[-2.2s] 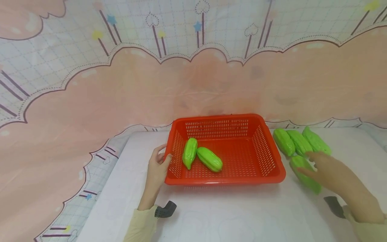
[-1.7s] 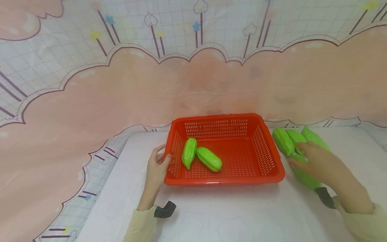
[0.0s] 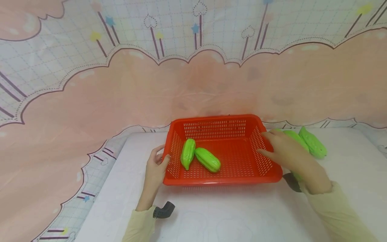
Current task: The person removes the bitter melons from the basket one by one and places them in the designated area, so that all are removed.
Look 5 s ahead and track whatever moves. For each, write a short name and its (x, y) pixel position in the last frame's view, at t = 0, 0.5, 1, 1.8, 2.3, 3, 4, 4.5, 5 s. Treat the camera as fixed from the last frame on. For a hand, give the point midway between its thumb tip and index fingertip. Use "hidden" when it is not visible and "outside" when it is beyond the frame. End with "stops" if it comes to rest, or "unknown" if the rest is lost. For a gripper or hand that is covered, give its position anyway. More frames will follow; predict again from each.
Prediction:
right hand: (255, 143) (248, 141) (243, 141) (234, 139) (229, 139) (224, 141) (210, 145) (204, 148) (201, 151)

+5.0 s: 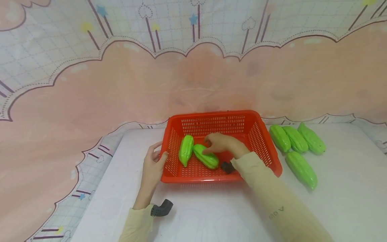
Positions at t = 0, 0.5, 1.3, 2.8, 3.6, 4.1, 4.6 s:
green bitter melon: (206, 157) (205, 157) (206, 156) (223, 148) (238, 145) (244, 143) (254, 142)
right hand: (199, 148) (195, 151) (197, 151) (214, 145) (229, 141) (235, 137) (244, 138)

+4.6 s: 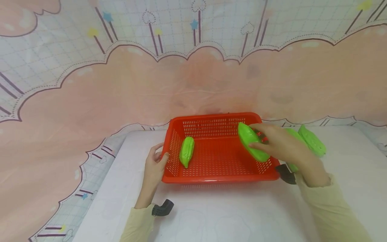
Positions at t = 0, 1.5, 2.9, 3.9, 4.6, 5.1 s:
green bitter melon: (253, 143) (282, 145) (307, 157) (324, 168) (324, 173) (322, 173)
right hand: (244, 139) (272, 138) (299, 149) (316, 161) (315, 165) (313, 163)

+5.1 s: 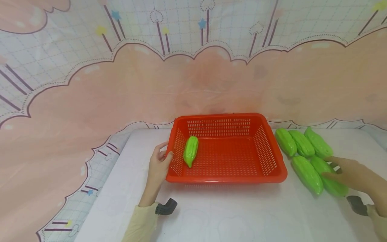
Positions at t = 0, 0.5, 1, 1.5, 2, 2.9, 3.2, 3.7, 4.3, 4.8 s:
right hand: (320, 166) (319, 162) (314, 161) (301, 157) (289, 153) (270, 149) (266, 148) (255, 146) (244, 144) (234, 142)

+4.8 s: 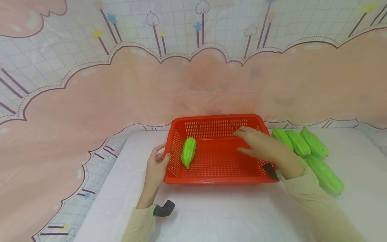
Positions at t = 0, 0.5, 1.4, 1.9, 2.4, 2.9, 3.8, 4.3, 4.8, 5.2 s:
right hand: (231, 143) (223, 144) (208, 148) (199, 148) (192, 148) (186, 150) (182, 151) (184, 151) (184, 152) (188, 154)

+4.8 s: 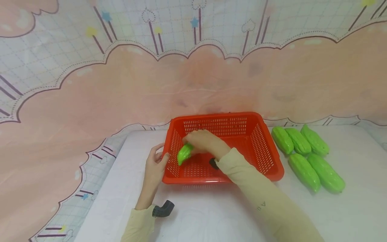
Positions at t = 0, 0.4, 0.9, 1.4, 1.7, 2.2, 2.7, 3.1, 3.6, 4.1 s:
green bitter melon: (188, 150) (192, 151) (197, 150) (204, 150) (208, 150) (217, 148) (226, 147) (233, 146) (246, 146) (256, 146)
right hand: (183, 152) (188, 154) (194, 152) (200, 154) (204, 153) (213, 150) (222, 148) (229, 147) (242, 146) (252, 145)

